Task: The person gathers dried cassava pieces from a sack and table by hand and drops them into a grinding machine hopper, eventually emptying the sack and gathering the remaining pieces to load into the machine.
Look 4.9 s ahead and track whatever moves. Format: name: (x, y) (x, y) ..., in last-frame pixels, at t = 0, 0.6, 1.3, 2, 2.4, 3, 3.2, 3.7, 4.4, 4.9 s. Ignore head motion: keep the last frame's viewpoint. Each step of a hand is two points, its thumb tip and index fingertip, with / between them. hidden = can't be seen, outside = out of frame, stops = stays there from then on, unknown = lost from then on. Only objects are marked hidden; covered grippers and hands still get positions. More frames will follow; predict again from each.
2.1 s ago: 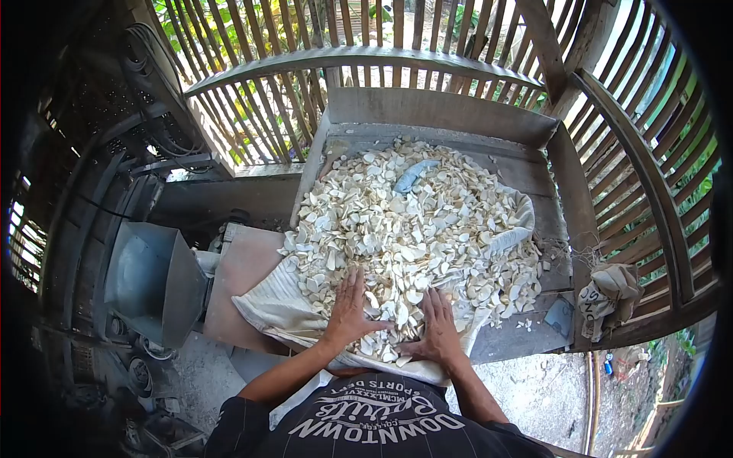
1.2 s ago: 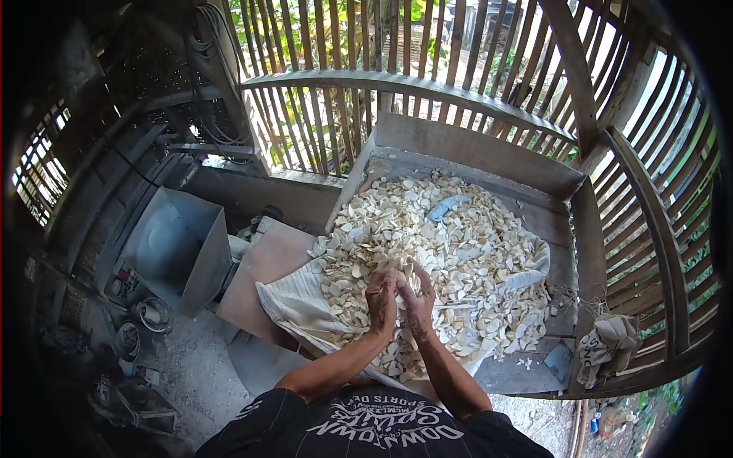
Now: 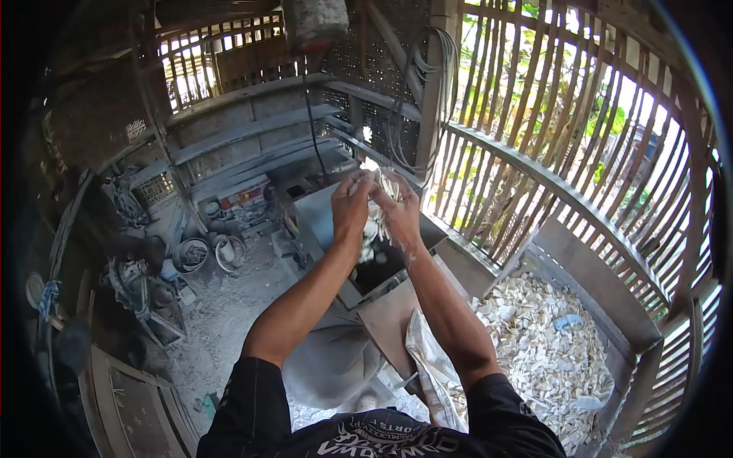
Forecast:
handful of dried cassava pieces: (379, 189) (366, 204) (360, 217) (361, 226) hidden hidden hidden hidden hidden hidden
handful of dried cassava pieces: hidden hidden hidden hidden hidden hidden hidden (534, 302) (548, 322) (556, 305)
left hand: (368, 174)/(371, 174) (356, 196)/(353, 194) (354, 217)/(354, 210) (357, 229)/(358, 224) (363, 227)/(365, 221) (515, 342)/(503, 318) (525, 338)/(509, 310) (541, 341)/(527, 297) (558, 332)/(548, 306) (568, 319)/(559, 287)
right hand: (373, 186)/(382, 171) (364, 198)/(378, 196) (364, 221)/(375, 209) (361, 229)/(369, 225) (389, 239)/(394, 224) (563, 321)/(574, 315) (558, 301)/(569, 295) (541, 295)/(545, 289) (561, 312)/(552, 314) (569, 297)/(560, 294)

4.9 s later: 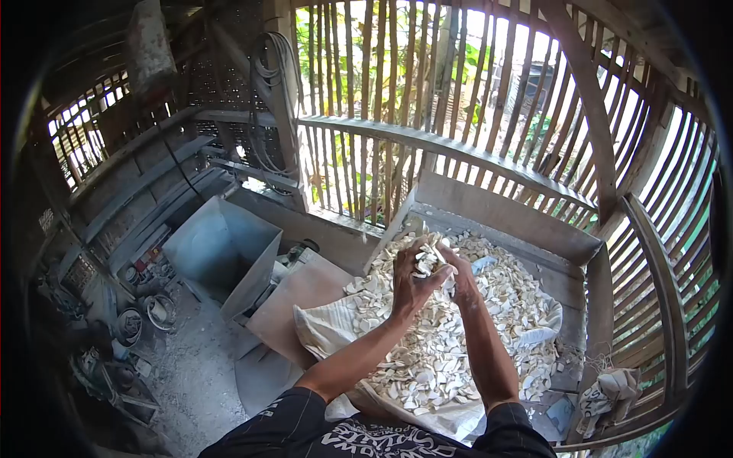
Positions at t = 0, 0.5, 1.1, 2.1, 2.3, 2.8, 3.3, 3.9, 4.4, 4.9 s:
handful of dried cassava pieces: (428, 260) (231, 199) (217, 241) (209, 246) (211, 248) (207, 248) (207, 248) (207, 248) (212, 254) hidden
left hand: (446, 270)/(423, 241) (238, 197)/(223, 179) (216, 251)/(206, 228) (219, 257)/(211, 240) (219, 256)/(211, 239) (217, 257)/(210, 239) (218, 257)/(211, 241) (216, 257)/(209, 240) (222, 265)/(216, 249) (228, 272)/(222, 259)
right hand: (440, 247)/(433, 246) (237, 182)/(235, 186) (214, 234)/(234, 229) (228, 253)/(221, 232) (196, 277)/(191, 252) (205, 411)/(162, 423) (209, 422)/(170, 433) (171, 396)/(161, 433) (195, 394)/(182, 383) (393, 340)/(401, 329)

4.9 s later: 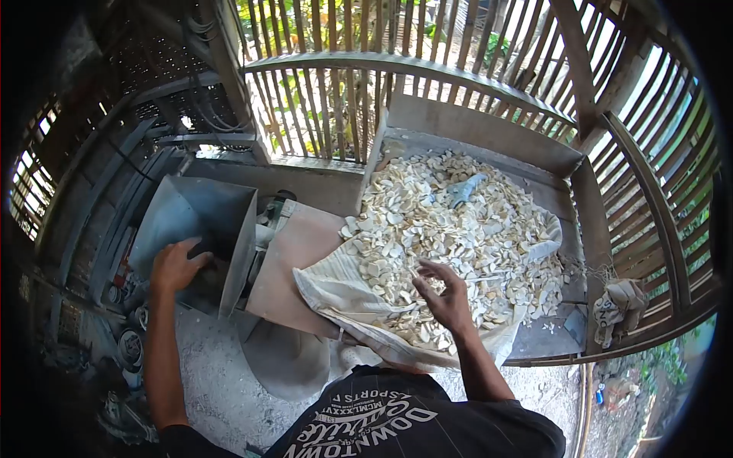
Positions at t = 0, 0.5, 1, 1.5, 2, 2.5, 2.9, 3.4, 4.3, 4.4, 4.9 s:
handful of dried cassava pieces: hidden hidden hidden (453, 240) (443, 224) (451, 215) (440, 205) (256, 150) (169, 208) (170, 208) (162, 216)
left hand: (208, 256)/(197, 243) (346, 289)/(340, 276) (464, 252)/(429, 220) (461, 268)/(423, 226) (446, 232)/(426, 221) (455, 228)/(438, 213) (445, 220)/(423, 198) (251, 163)/(225, 143) (166, 223)/(156, 205) (169, 223)/(158, 205) (165, 222)/(155, 212)
right hand: (417, 281)/(421, 267) (517, 215)/(538, 211) (496, 222)/(508, 215) (467, 242)/(472, 214) (447, 241)/(455, 222) (459, 230)/(463, 215) (451, 219)/(458, 197) (271, 156)/(286, 124) (181, 229)/(182, 196) stops

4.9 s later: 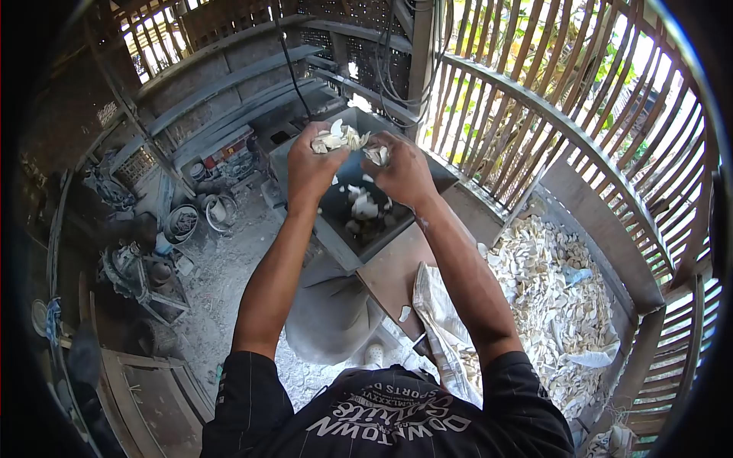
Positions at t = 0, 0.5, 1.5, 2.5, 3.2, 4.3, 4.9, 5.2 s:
handful of dried cassava pieces: (344, 141) (336, 144) (339, 161) (351, 168) hidden hidden hidden hidden
handful of dried cassava pieces: hidden hidden hidden hidden hidden (517, 330) (540, 313) (556, 309)
left hand: (345, 149)/(337, 133) (352, 153)/(342, 138) (347, 173)/(342, 159) (351, 184)/(347, 166) (516, 350)/(527, 317) (511, 335)/(498, 297) (537, 304)/(538, 300) (552, 300)/(554, 292)
right hand: (365, 163)/(372, 141) (406, 304)/(403, 296) (421, 333)/(415, 326) (384, 192)/(381, 169) (494, 389)/(543, 370) (514, 353)/(551, 325) (541, 315)/(539, 309) (556, 310)/(562, 302)

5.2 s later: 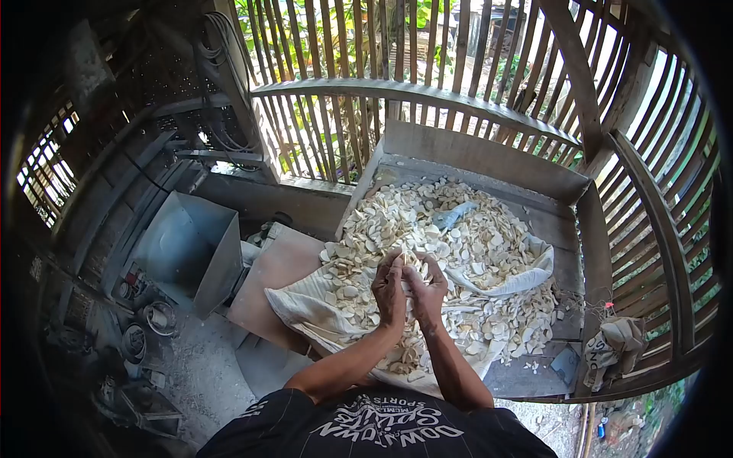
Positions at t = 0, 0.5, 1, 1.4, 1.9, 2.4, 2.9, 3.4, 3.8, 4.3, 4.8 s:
handful of dried cassava pieces: (409, 267) (225, 177) (174, 231) (179, 243) hidden hidden hidden hidden hidden hidden hidden
handful of dried cassava pieces: hidden hidden hidden hidden hidden hidden hidden (369, 209) (383, 202) (412, 186) (242, 150)
left hand: (396, 262)/(399, 252) (196, 176)/(205, 158) (158, 210)/(167, 214) (183, 246)/(180, 240) (169, 249)/(163, 235) (346, 253)/(338, 245) (392, 270)/(387, 252) (382, 216)/(356, 207) (388, 205)/(376, 201) (419, 192)/(406, 179) (243, 149)/(227, 140)
right hand: (406, 269)/(415, 257) (209, 183)/(219, 163) (161, 214)/(176, 205) (171, 251)/(174, 232) (366, 205)/(379, 199) (380, 225)/(386, 217) (392, 205)/(399, 198) (373, 201)/(382, 192) (390, 197)/(390, 204) (426, 183)/(420, 185) (252, 133)/(257, 137)

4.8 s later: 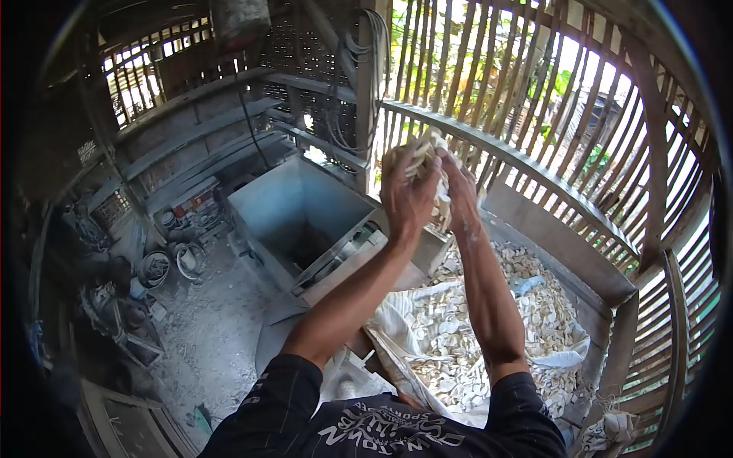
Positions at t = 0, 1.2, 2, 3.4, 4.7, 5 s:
white woven sack: (470, 349) (470, 349) (470, 349) (499, 340) stops
handful of dried cassava pieces: (426, 160) (290, 204) hidden hidden hidden hidden
left hand: (436, 162)/(423, 147) (286, 211)/(281, 198) (306, 261)/(309, 255) (531, 274)/(534, 265) (494, 396)/(512, 378) (442, 373)/(458, 338)
right hand: (441, 152)/(431, 155) (301, 210)/(299, 193) (491, 260)/(502, 257) (597, 354)/(599, 357) (529, 371)/(540, 365) (491, 385)/(511, 365)

